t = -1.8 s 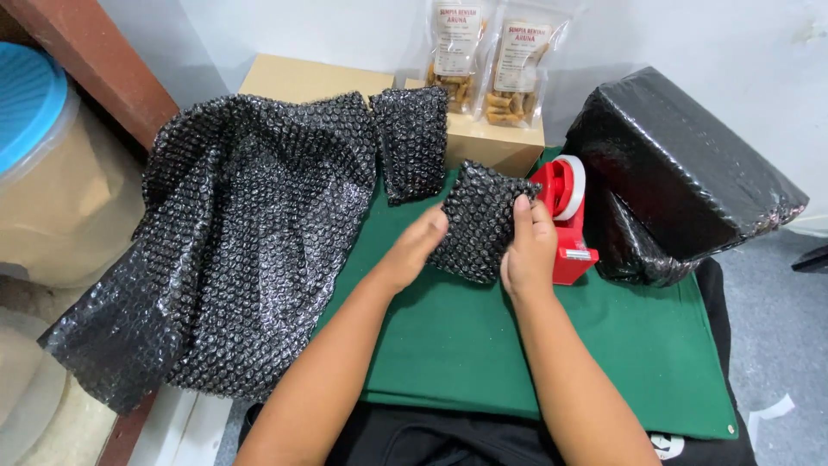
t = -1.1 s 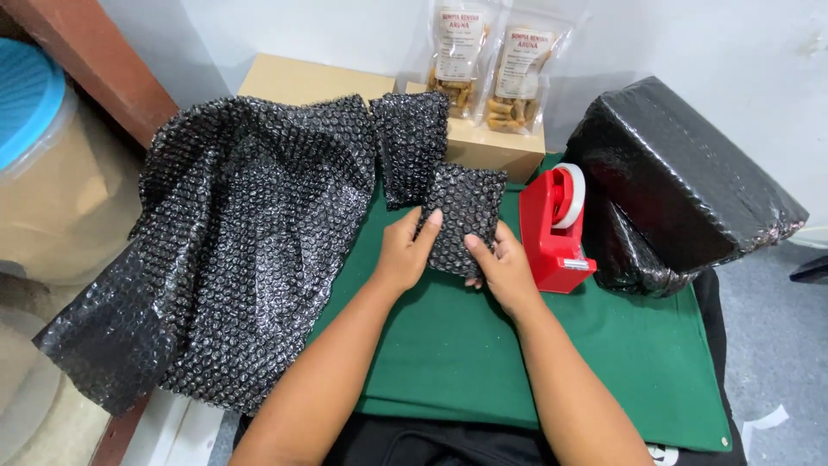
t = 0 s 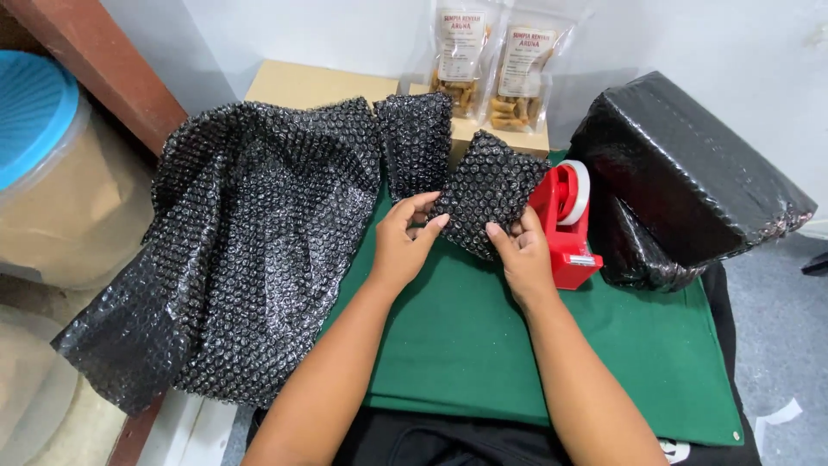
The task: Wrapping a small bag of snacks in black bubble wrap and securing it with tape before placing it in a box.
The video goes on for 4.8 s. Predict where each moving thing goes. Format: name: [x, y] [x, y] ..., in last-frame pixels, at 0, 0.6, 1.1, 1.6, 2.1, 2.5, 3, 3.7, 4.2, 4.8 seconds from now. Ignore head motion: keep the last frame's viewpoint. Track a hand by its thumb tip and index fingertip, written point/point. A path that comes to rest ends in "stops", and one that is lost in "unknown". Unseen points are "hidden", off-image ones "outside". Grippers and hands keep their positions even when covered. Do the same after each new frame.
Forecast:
black bubble-wrapped packet: [489, 194] [464, 193] [476, 201] [473, 207] [471, 210] [473, 211] [475, 209] [467, 212] [472, 239] [474, 225]
left hand: [442, 218]/[434, 195] [445, 211]/[435, 192] [437, 210]/[445, 198] [459, 235]/[449, 203] [458, 232]/[451, 200] [457, 232]/[457, 209] [454, 232]/[459, 213] [438, 220]/[449, 205] [467, 241]/[464, 223] [450, 223]/[437, 186]
right hand: [492, 222]/[508, 191] [513, 222]/[519, 196] [492, 224]/[488, 219] [494, 220]/[501, 198] [481, 240]/[492, 206] [482, 238]/[493, 210] [491, 235]/[496, 208] [473, 243]/[489, 205] [490, 246]/[494, 231] [474, 241]/[495, 201]

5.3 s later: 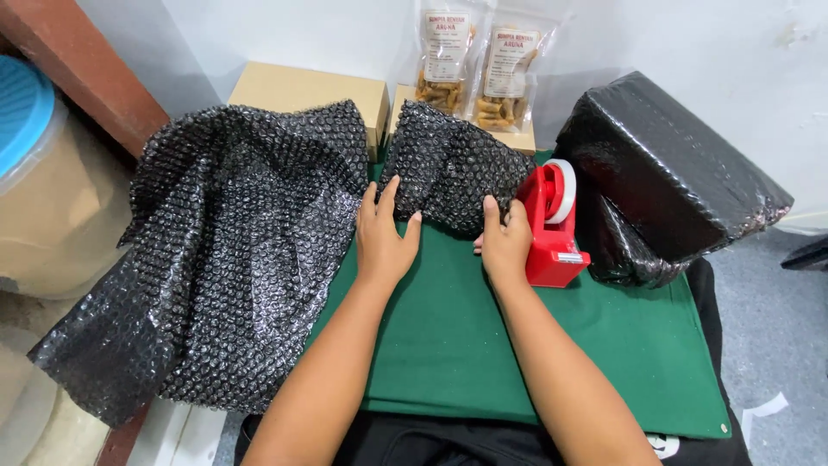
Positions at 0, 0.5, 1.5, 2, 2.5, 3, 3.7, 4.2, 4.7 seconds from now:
black bubble-wrapped packet: [481, 181] [475, 177] [479, 165] [480, 163] [485, 173] [457, 203] [487, 180] [478, 170] [468, 165]
left hand: [415, 216]/[394, 178] [409, 210]/[380, 185] [411, 212]/[378, 172] [412, 213]/[390, 178] [425, 221]/[406, 181] [452, 230]/[439, 189] [418, 205]/[398, 173] [434, 225]/[403, 179] [436, 231]/[413, 191]
right hand: [492, 200]/[495, 206] [473, 194]/[503, 174] [480, 209]/[525, 172] [475, 211]/[505, 171] [514, 196]/[532, 175] [513, 216]/[506, 177] [497, 201]/[516, 181] [462, 210]/[500, 164] [472, 211]/[474, 166]

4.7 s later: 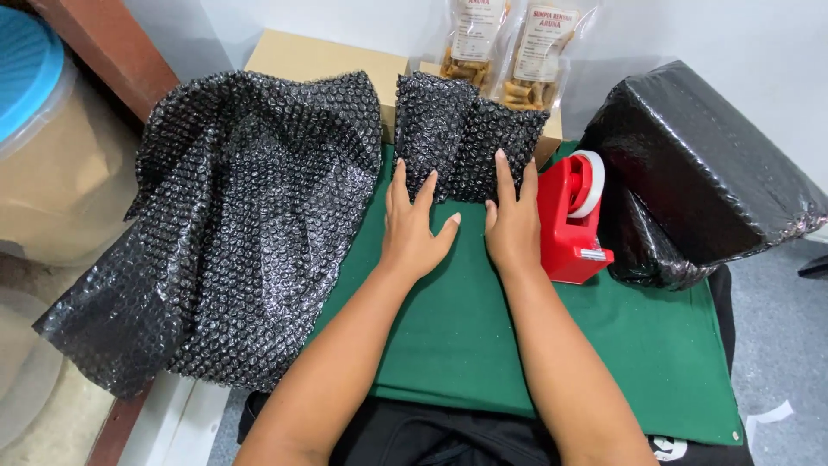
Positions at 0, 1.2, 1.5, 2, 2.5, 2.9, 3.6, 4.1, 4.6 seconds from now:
black bubble-wrapped packet: [498, 149] [516, 141] stops
black bubble-wrapped packet: [430, 133] [430, 133] [430, 133] [430, 133] [430, 133] [430, 133] [445, 130] [450, 128] [455, 117]
black bubble wrap sheet: [233, 227] [233, 227] [233, 227] [250, 267] [249, 278] [246, 300] [251, 282] stops
left hand: [456, 217]/[434, 174] [436, 207]/[416, 166] [390, 206]/[360, 165] [383, 262]/[393, 259] [380, 235]/[361, 223] [390, 189]/[381, 150] [431, 154]/[417, 138] [432, 152]/[408, 128] [344, 123]/[349, 136]
right hand: [493, 199]/[500, 151] [474, 210]/[473, 201] [466, 215]/[462, 210] [427, 265]/[398, 234] [445, 264]/[417, 250] [418, 201]/[409, 186] [485, 189]/[490, 161] [478, 188]/[478, 164] [405, 139]/[390, 111]

